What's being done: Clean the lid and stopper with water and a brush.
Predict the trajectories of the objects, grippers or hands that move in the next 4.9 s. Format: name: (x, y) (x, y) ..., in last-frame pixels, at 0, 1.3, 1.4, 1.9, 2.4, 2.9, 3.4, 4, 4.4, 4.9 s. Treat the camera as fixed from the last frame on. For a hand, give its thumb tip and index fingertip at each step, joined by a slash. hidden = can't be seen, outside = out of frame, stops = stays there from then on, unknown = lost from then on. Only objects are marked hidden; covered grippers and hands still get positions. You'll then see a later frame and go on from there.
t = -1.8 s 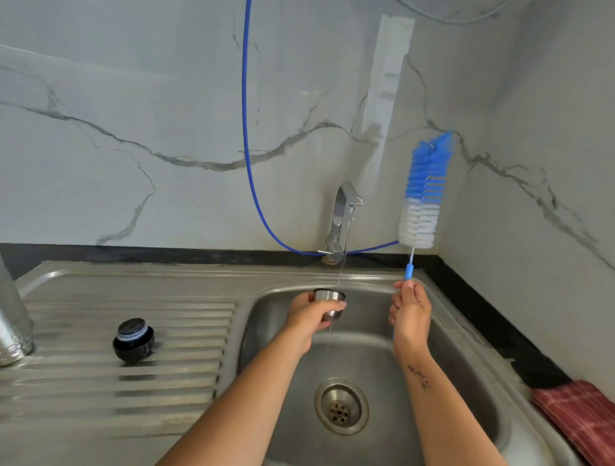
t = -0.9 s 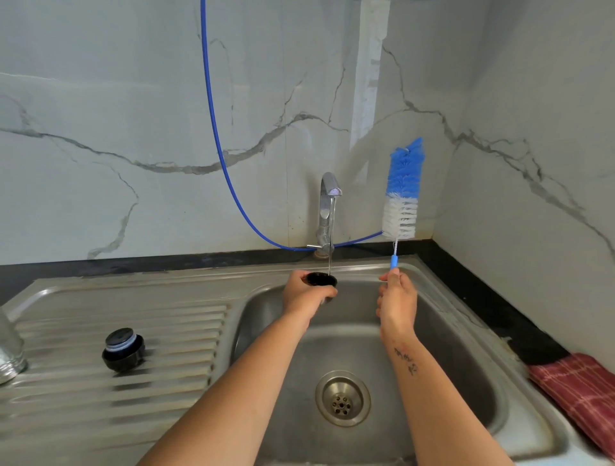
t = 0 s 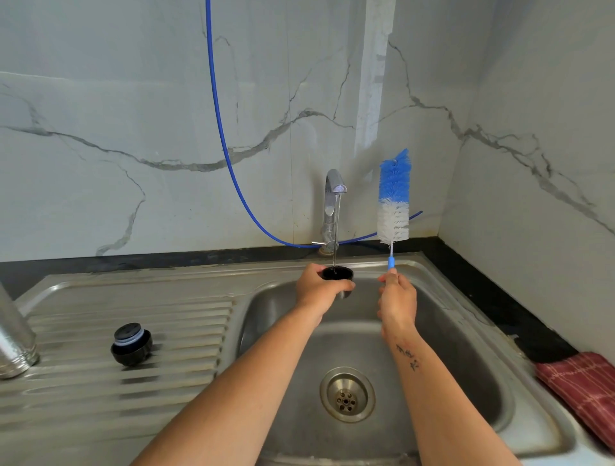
steel cup lid: (337, 278) (328, 282) (328, 281) (247, 275) (139, 285) (157, 287) (162, 275) (166, 279) (172, 287) (167, 287)
blue and white bottle brush: (394, 206) (395, 203) (397, 202) (339, 172) (224, 283) (228, 288) (234, 283) (236, 290) (235, 292) (230, 293)
left hand: (352, 286)/(329, 274) (343, 295)/(322, 274) (343, 294)/(323, 274) (242, 261)/(241, 264) (122, 256)/(143, 269) (165, 258)/(168, 264) (172, 254)/(172, 261) (179, 261)/(179, 264) (184, 267)/(185, 279) (174, 263)/(167, 272)
right hand: (393, 272)/(377, 278) (393, 270)/(377, 275) (395, 268)/(377, 274) (365, 255)/(361, 283) (305, 295)/(324, 310) (301, 290)/(314, 313) (305, 288)/(316, 309) (305, 297)/(318, 326) (304, 292)/(312, 301) (301, 297)/(314, 306)

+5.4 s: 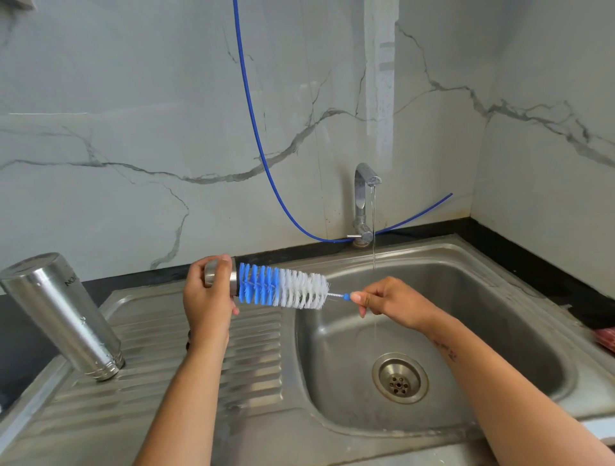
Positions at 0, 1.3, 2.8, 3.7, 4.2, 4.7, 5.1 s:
steel cup lid: (220, 276) (255, 279) (225, 273) (236, 276) (226, 277) (227, 275) (241, 274)
blue and white bottle brush: (285, 288) (260, 249) (250, 250) (252, 250) (255, 255) (245, 251) (252, 243)
left hand: (224, 257)/(224, 260) (258, 264)/(263, 267) (238, 256)/(237, 251) (237, 255)/(242, 253) (219, 259)/(225, 262) (234, 257)/(239, 254) (243, 256)/(249, 252)
right hand: (351, 293)/(363, 315) (321, 287)/(323, 304) (310, 289)/(326, 307) (311, 291)/(332, 308) (317, 290)/(330, 304) (310, 291)/(326, 308) (312, 287)/(326, 302)

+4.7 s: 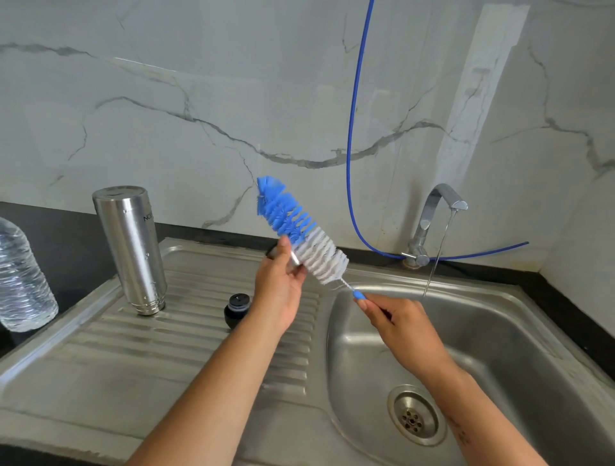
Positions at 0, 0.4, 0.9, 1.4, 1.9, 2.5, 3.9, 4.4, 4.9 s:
steel cup lid: (284, 256) (298, 259) (308, 263) (289, 257) (265, 255) (294, 259) stops
blue and white bottle brush: (307, 238) (315, 232) (318, 230) (309, 237) (303, 252) (316, 238) (312, 236) (310, 239) (331, 234)
left hand: (296, 241)/(302, 239) (305, 242)/(311, 240) (301, 246)/(316, 249) (290, 238)/(303, 239) (265, 232)/(273, 238) (309, 234)/(313, 238) (306, 245)/(305, 241) (305, 248)/(303, 243) (317, 253)/(305, 251)
right hand: (362, 297)/(372, 319) (364, 294)/(372, 313) (365, 294)/(380, 319) (367, 295)/(371, 311) (358, 307)/(380, 331) (362, 294)/(371, 309) (363, 302)/(368, 318) (361, 304)/(362, 313) (381, 297)/(377, 308)

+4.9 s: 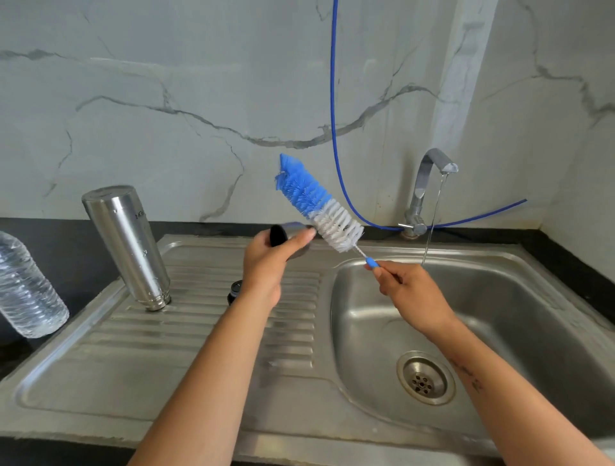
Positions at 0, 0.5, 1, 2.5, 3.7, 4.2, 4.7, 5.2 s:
steel cup lid: (289, 238) (288, 247) (291, 263) (297, 270) stops
black flask stopper: (235, 292) (235, 292) (235, 292) (351, 265) (419, 247) (355, 249) (279, 239) (307, 252)
blue and white bottle brush: (324, 211) (345, 201) (342, 206) (474, 147) (481, 147) (402, 161) (314, 230) (305, 219)
left hand: (310, 231)/(299, 231) (304, 240)/(285, 225) (306, 270)/(292, 249) (376, 266)/(363, 252) (434, 231)/(431, 240) (364, 233)/(365, 243) (279, 226)/(288, 220) (305, 239)/(314, 232)
right hand: (378, 268)/(376, 279) (387, 265)/(373, 268) (384, 267)/(372, 274) (467, 238)/(446, 237) (472, 237)/(448, 234) (427, 243)/(410, 251) (371, 278)/(372, 289) (361, 271)/(357, 285)

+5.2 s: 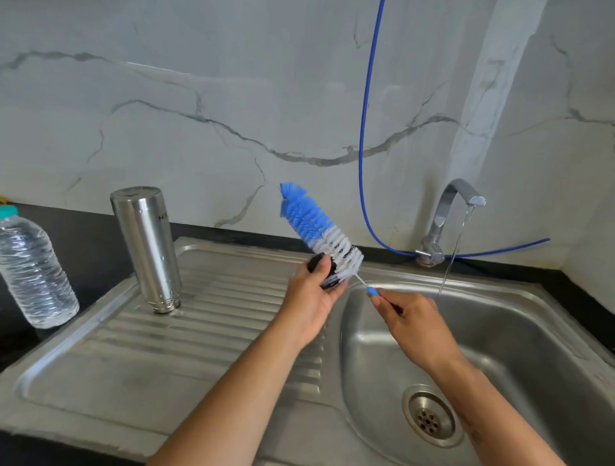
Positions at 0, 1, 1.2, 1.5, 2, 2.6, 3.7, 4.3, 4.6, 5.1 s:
black flask stopper: (323, 271) (290, 260) (299, 262) (299, 258) (313, 271) (309, 267) (294, 259) (316, 262) (309, 259) (320, 265)
blue and white bottle brush: (326, 238) (313, 248) (317, 245) (317, 238) (322, 243) (319, 238) (312, 239) (325, 231) (323, 236) (336, 228)
left hand: (324, 258)/(332, 252) (291, 240)/(306, 236) (300, 243)/(314, 240) (307, 241)/(314, 240) (321, 257)/(327, 253) (312, 249)/(319, 243) (304, 241)/(311, 235) (310, 244)/(322, 239) (312, 244)/(323, 240) (327, 259)/(327, 255)
right hand: (378, 298)/(373, 312) (371, 308)/(360, 311) (376, 306)/(370, 309) (377, 300)/(368, 304) (375, 302)/(371, 309) (372, 299)/(381, 322) (371, 301)/(375, 319) (375, 301)/(380, 310) (376, 299)/(381, 309) (385, 296)/(373, 287)

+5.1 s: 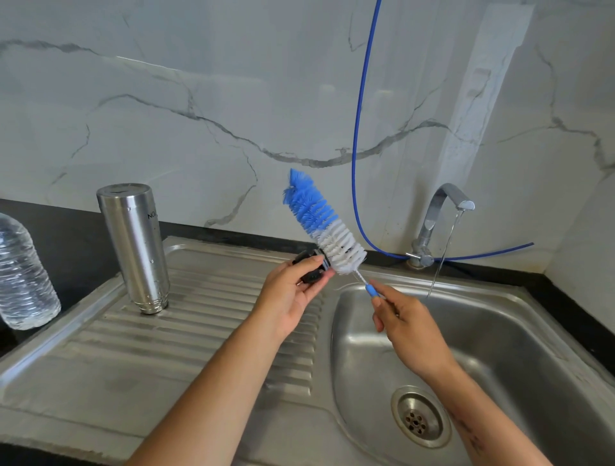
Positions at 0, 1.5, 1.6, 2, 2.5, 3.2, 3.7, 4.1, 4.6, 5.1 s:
black flask stopper: (311, 266) (316, 280) (315, 276) (297, 264) (304, 272) (305, 261) (252, 266) (263, 275) (263, 280) (263, 280)
blue and white bottle brush: (329, 230) (339, 223) (340, 225) (310, 236) (307, 235) (312, 226) (339, 231) (342, 235) (335, 244) (282, 238)
left hand: (319, 260)/(319, 256) (338, 276)/(329, 272) (324, 262)/(317, 263) (300, 247)/(298, 245) (311, 257)/(313, 250) (311, 250)/(312, 244) (275, 273)/(255, 256) (279, 290)/(264, 266) (274, 292)/(252, 265) (291, 308)/(278, 298)
right hand: (376, 297)/(365, 288) (385, 293)/(372, 288) (385, 295)/(371, 286) (361, 307)/(346, 291) (365, 301)/(349, 288) (371, 297)/(356, 288) (380, 301)/(371, 296) (384, 302)/(373, 297) (379, 308)/(378, 313) (344, 273)/(342, 273)

